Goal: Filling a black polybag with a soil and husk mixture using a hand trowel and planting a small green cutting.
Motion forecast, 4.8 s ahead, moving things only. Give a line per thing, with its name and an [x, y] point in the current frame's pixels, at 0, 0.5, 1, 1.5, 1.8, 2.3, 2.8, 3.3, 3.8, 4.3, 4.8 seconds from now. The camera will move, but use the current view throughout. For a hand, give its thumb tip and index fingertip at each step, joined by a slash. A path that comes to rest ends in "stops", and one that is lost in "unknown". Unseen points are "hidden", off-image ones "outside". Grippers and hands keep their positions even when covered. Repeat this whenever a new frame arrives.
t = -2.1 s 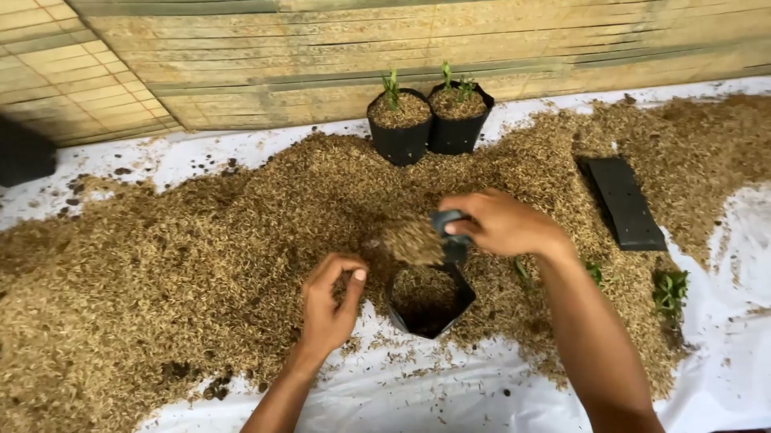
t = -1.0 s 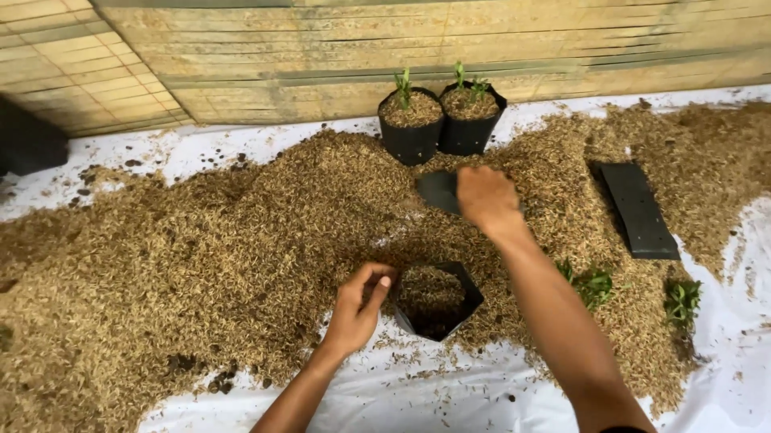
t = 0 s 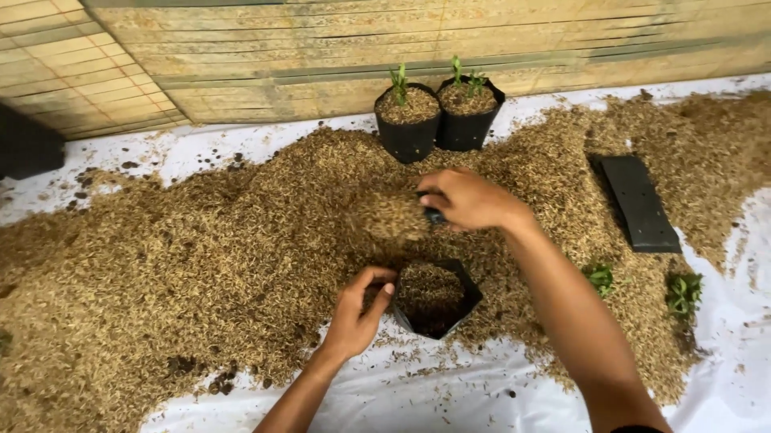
dark hand trowel: [422, 215] [477, 281] [471, 277] [479, 263] [498, 237] [443, 275] [455, 267] [457, 269] [442, 277] [452, 261] [477, 270]
left hand: [391, 288]/[398, 279] [437, 352]/[401, 253] [440, 350]/[407, 256] [368, 286]/[418, 252] [371, 272]/[438, 253] [385, 246]/[456, 253] [402, 250]/[459, 254] [399, 248]/[465, 262] [401, 245]/[453, 253] [423, 225]/[466, 251] [422, 232]/[483, 263]
right hand: [425, 198]/[434, 212] [484, 265]/[504, 277] [478, 258]/[487, 270] [517, 257]/[499, 248] [490, 257]/[475, 244] [444, 278]/[432, 275] [456, 265]/[443, 261] [464, 267]/[452, 264] [448, 272]/[431, 270] [463, 260]/[444, 256] [483, 270]/[472, 267]

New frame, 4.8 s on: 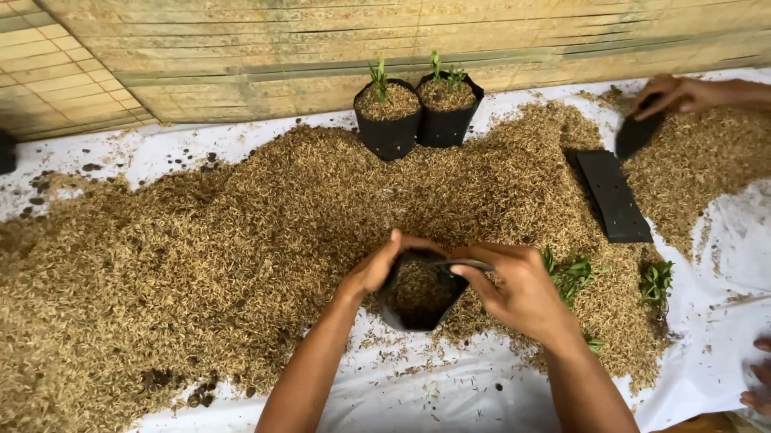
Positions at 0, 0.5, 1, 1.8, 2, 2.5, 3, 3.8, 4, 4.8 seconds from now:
dark hand trowel: [458, 266] [437, 303] [417, 288] [422, 281] [429, 273] [453, 285] [417, 183] [359, 227] [396, 219] [436, 282]
left hand: [402, 230]/[464, 259] [421, 349]/[387, 242] [425, 333]/[403, 247] [436, 332]/[407, 252] [433, 331]/[404, 252] [431, 341]/[393, 251] [346, 264]/[351, 256] [320, 258]/[318, 247] [339, 263]/[349, 273] [438, 331]/[387, 254]
right hand: [463, 266]/[453, 263] [436, 305]/[431, 299] [424, 285]/[412, 282] [423, 277]/[411, 272] [430, 267]/[418, 262] [443, 291]/[441, 284] [463, 180]/[438, 173] [380, 216]/[373, 217] [425, 204]/[414, 205] [456, 258]/[475, 274]

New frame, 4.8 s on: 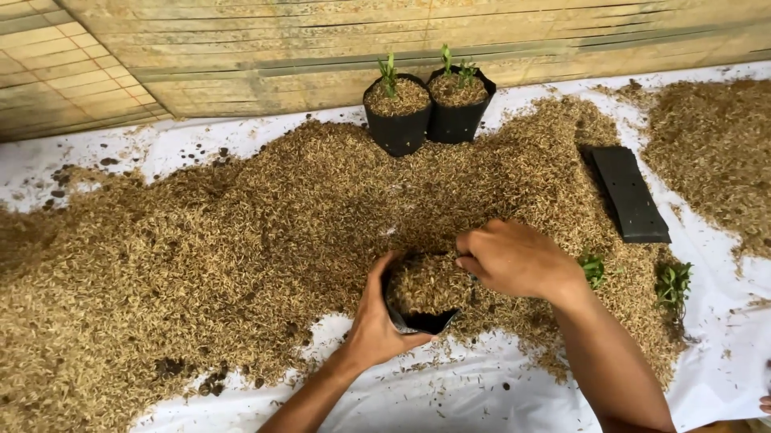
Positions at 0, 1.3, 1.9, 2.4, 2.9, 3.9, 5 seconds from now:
dark hand trowel: [446, 279] [358, 216] [415, 215] [441, 253] [460, 206] [449, 278] [435, 273]
left hand: [447, 328]/[396, 250] [436, 346]/[387, 259] [442, 350]/[389, 261] [447, 346]/[395, 266] [445, 360]/[400, 247] [359, 279]/[414, 234] [394, 226]/[442, 247]
right hand: [466, 254]/[486, 271] [379, 210]/[372, 217] [439, 208]/[438, 215] [471, 248]/[467, 252] [476, 235]/[476, 233] [435, 286]/[428, 279] [436, 265]/[418, 267]

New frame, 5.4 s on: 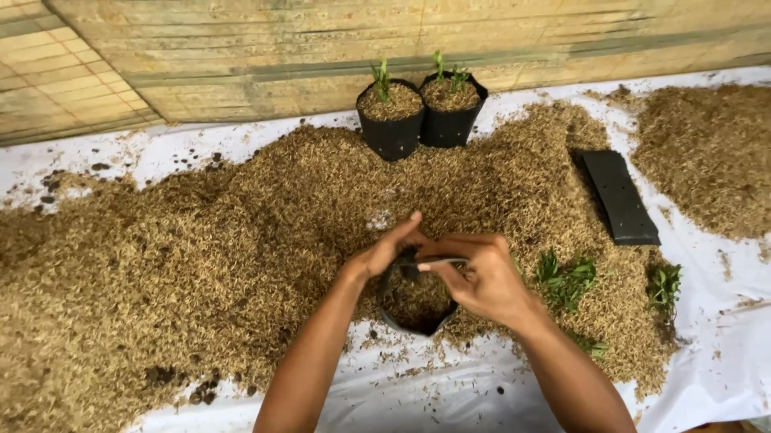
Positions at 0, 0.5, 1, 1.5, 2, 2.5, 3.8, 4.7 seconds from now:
dark hand trowel: [431, 262] [453, 261] [465, 276] [466, 261] [421, 276] [436, 301] [461, 268] [416, 290]
left hand: [416, 216]/[440, 252] [442, 216]/[449, 258] [443, 213]/[458, 264] [390, 349]/[392, 226] [440, 336]/[385, 259] [438, 332]/[392, 262] stops
right hand: [432, 258]/[417, 257] [457, 256]/[442, 256] [464, 269]/[449, 270] [459, 258]/[450, 260] [420, 274]/[410, 276] [434, 305]/[424, 296] [455, 271]/[444, 269] [414, 289]/[402, 286]

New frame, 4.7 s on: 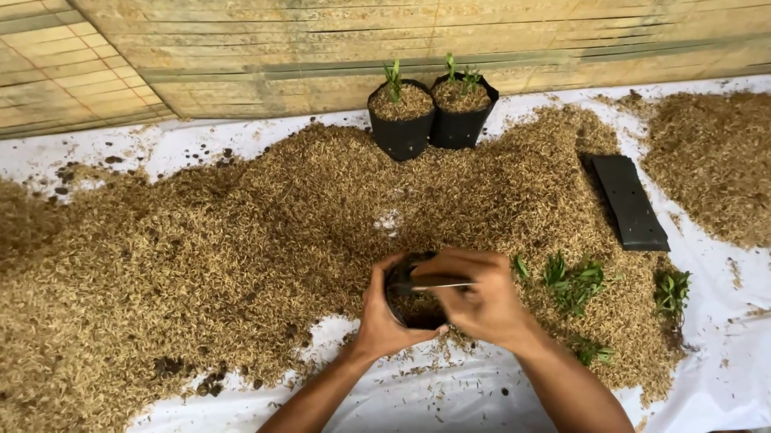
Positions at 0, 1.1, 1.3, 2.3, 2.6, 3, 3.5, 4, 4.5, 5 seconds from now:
dark hand trowel: [429, 283] [470, 298] [468, 295] [465, 254] [461, 265] [474, 286] [462, 262] [436, 267] [417, 287] [436, 300]
left hand: [447, 325]/[410, 255] [457, 324]/[450, 325] [453, 322]/[448, 322] [375, 292]/[390, 246] [364, 276]/[407, 243] [369, 287]/[408, 250] [374, 286]/[422, 249] [378, 280]/[423, 250] [376, 283]/[427, 253] [382, 290]/[421, 258]
right hand: [427, 282]/[415, 278] [458, 299]/[451, 298] [459, 296]/[453, 293] [457, 253]/[449, 253] [455, 267]/[447, 263] [471, 280]/[459, 281] [454, 260]/[445, 260] [428, 266]/[419, 263] [419, 287]/[409, 286] [431, 299]/[428, 297]

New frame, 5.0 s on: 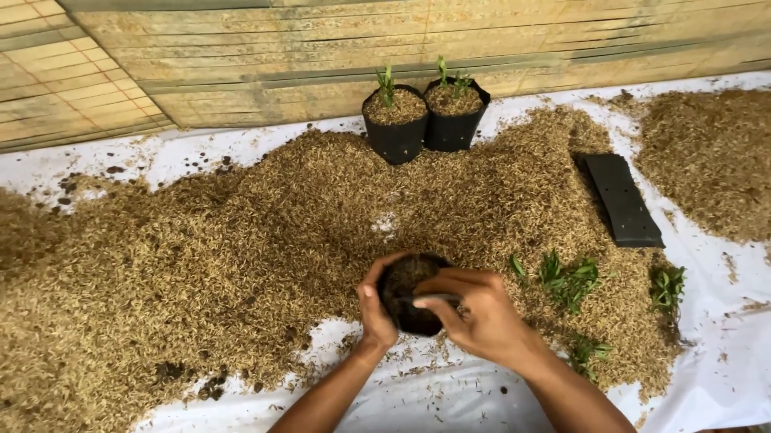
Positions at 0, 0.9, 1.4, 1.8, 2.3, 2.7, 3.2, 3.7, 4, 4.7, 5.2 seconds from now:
dark hand trowel: [428, 300] [421, 273] [419, 253] [443, 246] [476, 267] [488, 287] [454, 304] [426, 292] [458, 273] [462, 267] [419, 265]
left hand: [374, 292]/[413, 259] [373, 282]/[424, 251] [384, 222]/[444, 242] [438, 207]/[465, 241] [426, 212]/[460, 255] [416, 345]/[392, 233] [449, 322]/[384, 257] [455, 312]/[403, 255] [458, 329]/[400, 256] [457, 331]/[398, 256] [453, 327]/[399, 256]
right hand: [422, 299]/[419, 297] [415, 271]/[408, 273] [419, 253]/[412, 251] [444, 248]/[434, 248] [477, 265]/[465, 265] [479, 291]/[470, 286] [450, 305]/[444, 301] [428, 294]/[422, 294] [448, 275]/[443, 274] [450, 271]/[444, 272] [423, 268]/[413, 265]

